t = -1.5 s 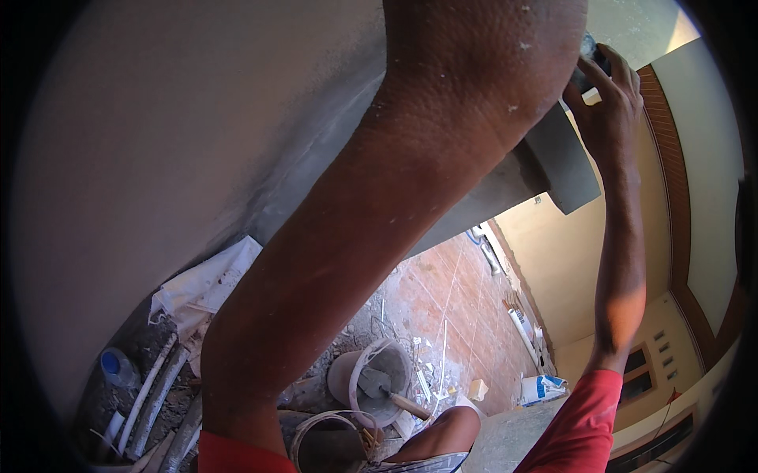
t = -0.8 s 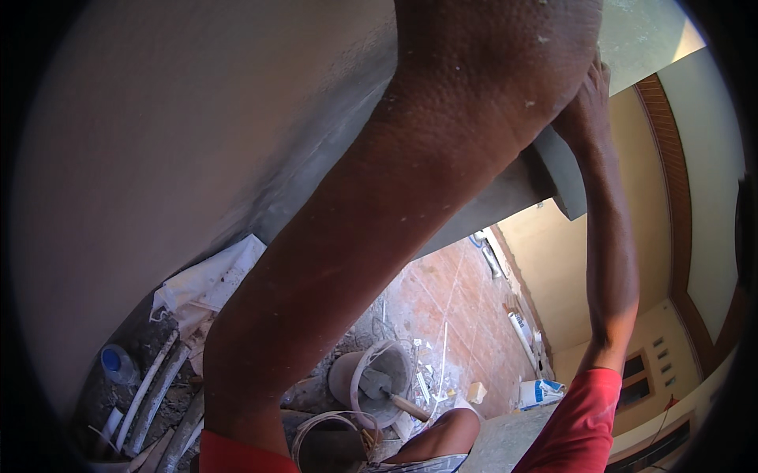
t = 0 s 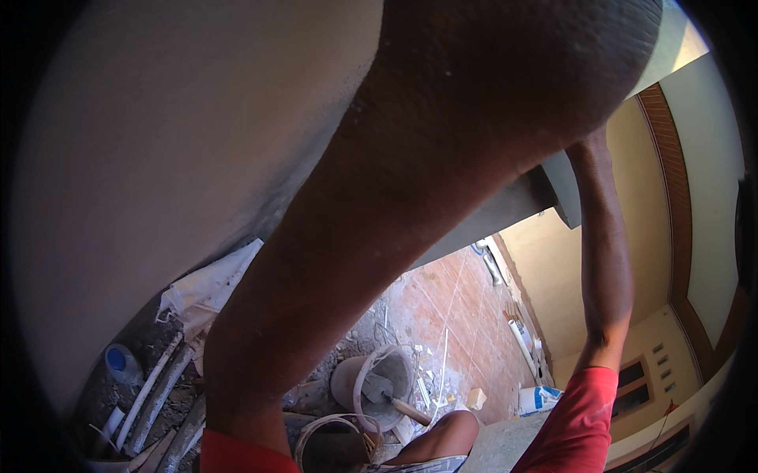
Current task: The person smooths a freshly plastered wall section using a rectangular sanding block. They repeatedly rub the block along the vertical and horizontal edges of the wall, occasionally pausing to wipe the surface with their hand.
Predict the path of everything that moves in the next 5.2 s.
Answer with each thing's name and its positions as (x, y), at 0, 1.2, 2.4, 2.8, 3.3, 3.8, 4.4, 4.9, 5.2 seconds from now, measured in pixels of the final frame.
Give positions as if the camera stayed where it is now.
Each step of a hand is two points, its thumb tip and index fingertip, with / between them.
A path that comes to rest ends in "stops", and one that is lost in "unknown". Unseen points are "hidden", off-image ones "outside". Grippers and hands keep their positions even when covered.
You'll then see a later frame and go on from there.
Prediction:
rectangular sanding block: hidden (589, 202) (521, 69) (609, 255) (563, 259) (572, 211) (567, 193) (553, 197) (544, 188)
right hand: (536, 75)/(535, 45) (579, 235)/(594, 203) (522, 104)/(519, 71) (593, 285)/(614, 260) (563, 276)/(566, 257) (561, 223)/(573, 213) (543, 206)/(567, 198) (534, 205)/(553, 203) (542, 194)/(547, 184)

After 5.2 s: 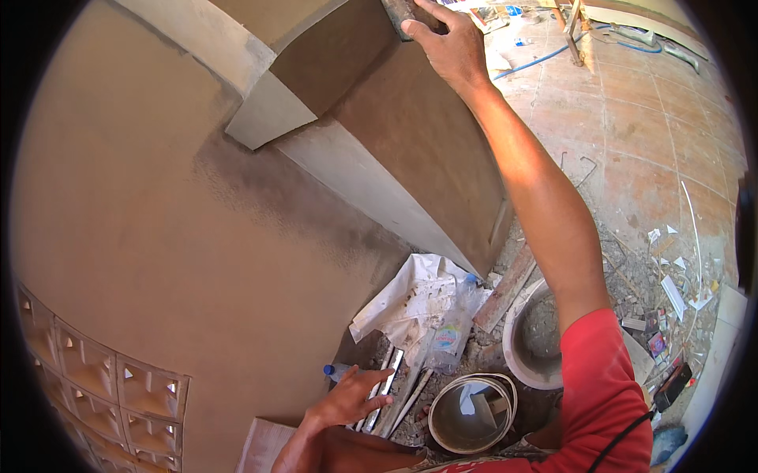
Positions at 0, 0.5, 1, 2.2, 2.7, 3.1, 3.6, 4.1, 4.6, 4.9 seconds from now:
rectangular sanding block: (405, 14) (388, 42) (379, 36) outside (387, 96) (405, 75) (393, 25) outside (384, 17) outside
right hand: (402, 28)/outside (396, 60)/(403, 25) (387, 53)/(393, 16) outside (429, 90)/(390, 92) (438, 69)/(415, 73) (387, 45)/(405, 3) outside (398, 29)/(383, 18) outside

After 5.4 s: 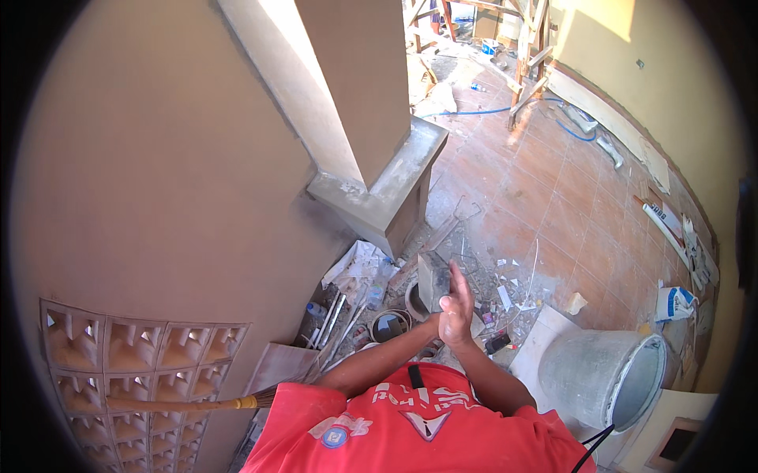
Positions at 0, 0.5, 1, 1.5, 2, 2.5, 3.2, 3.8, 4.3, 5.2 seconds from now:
rectangular sanding block: (434, 281) (530, 300) (522, 387) (549, 387) (573, 256) (541, 151) (548, 133) (555, 153) (561, 174) (541, 130)
left hand: (457, 297)/(459, 294) (429, 333)/(428, 329) (335, 354)/(334, 356) (401, 321)/(398, 324) (493, 234)/(490, 238) (545, 170)/(544, 169) (530, 137)/(526, 138) (518, 147)/(515, 140) (520, 157)/(520, 146) (547, 277)/(545, 281)
right hand: (445, 300)/(455, 263) (536, 302)/(540, 296) (524, 383)/(527, 386) (551, 387)/(555, 385) (584, 257)/(576, 247) (550, 154)/(538, 138) (556, 133)/(534, 124) (565, 152)/(539, 144) (571, 172)/(544, 165) (545, 126)/(533, 126)

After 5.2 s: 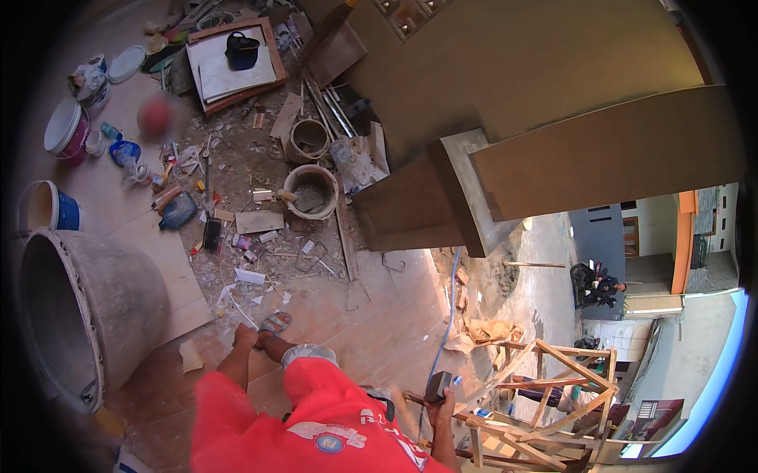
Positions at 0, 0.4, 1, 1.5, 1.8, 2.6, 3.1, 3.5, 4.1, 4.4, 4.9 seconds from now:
rectangular sanding block: (439, 387) (429, 378) (434, 356) (440, 349) (415, 381) (403, 378) (399, 377) (401, 367) (402, 354) (408, 355) (426, 384)
left hand: (251, 329)/(245, 327) (287, 283)/(283, 285) (335, 193)/(335, 185) (459, 137)/(466, 127) (459, 149)/(471, 147) (460, 152)/(467, 153) (471, 152)/(476, 152) (463, 154)/(469, 158) (448, 203)/(451, 181) (458, 229)/(460, 201) (475, 269)/(480, 245)
right hand: (445, 390)/(446, 379) (438, 380)/(437, 372) (440, 353)/(438, 350) (448, 349)/(449, 349) (423, 378)/(422, 381) (413, 375)/(412, 378) (406, 375)/(407, 379) (408, 364)/(409, 368) (410, 351)/(410, 354) (413, 353)/(414, 355) (433, 382)/(428, 381)

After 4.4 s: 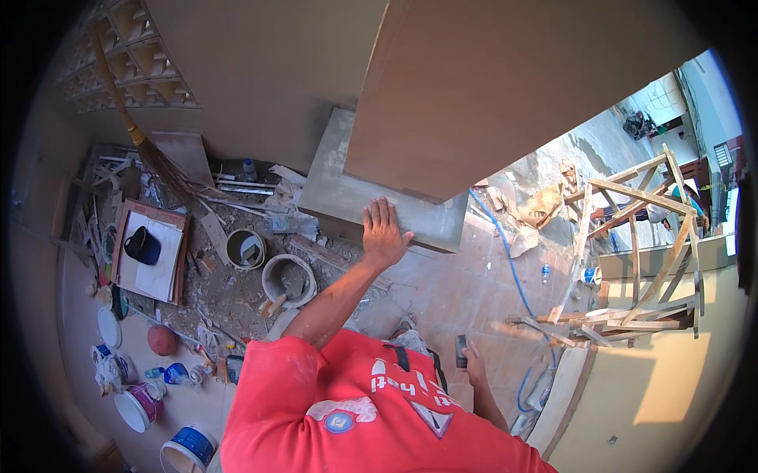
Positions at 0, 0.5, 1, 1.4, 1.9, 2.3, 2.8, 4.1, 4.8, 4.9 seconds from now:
rectangular sanding block: (462, 350) (504, 338) (491, 337) (492, 331) (484, 285) (469, 199) (450, 173) (406, 291) (203, 254) (196, 253)
left hand: (411, 234)/(389, 204) (462, 247)/(449, 219) (417, 291)/(409, 286) (335, 360)/(333, 368) (348, 392)/(345, 393) (376, 416)/(376, 415) (358, 424)/(359, 423) (354, 402)/(356, 402) (179, 315)/(177, 316) (162, 294)/(157, 293)
right hand: (463, 350)/(470, 341) (508, 336)/(506, 331) (495, 334)/(490, 334) (494, 327)/(490, 329) (486, 294)/(486, 274) (472, 213)/(471, 188) (454, 191)/(449, 168) (409, 291)/(402, 280) (209, 253)/(208, 254) (197, 250)/(198, 250)

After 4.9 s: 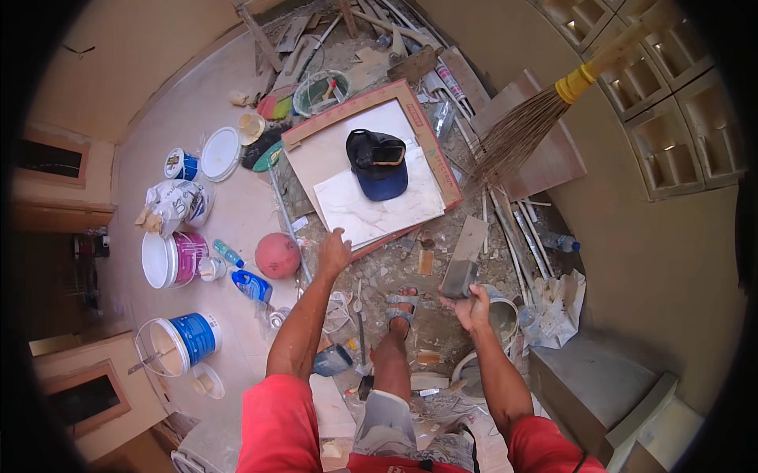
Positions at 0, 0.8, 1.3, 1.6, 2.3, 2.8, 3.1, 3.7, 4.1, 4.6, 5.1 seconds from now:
rectangular sanding block: (458, 279) (393, 180) (419, 233) (481, 389) outside outside outside outside outside outside outside
dark blue cap with contents: (378, 163) (373, 161) (387, 203) (457, 358) outside outside outside outside outside outside outside
left hand: (348, 242)/(341, 230) (352, 134)/(350, 132) (341, 168)/(342, 167) (409, 317)/(409, 313) (514, 466)/(524, 453) outside outside outside outside outside outside
right hand: (471, 287)/(458, 271) (394, 186)/(399, 168) (422, 250)/(436, 210) (475, 404)/(495, 364) outside outside outside outside outside outside outside

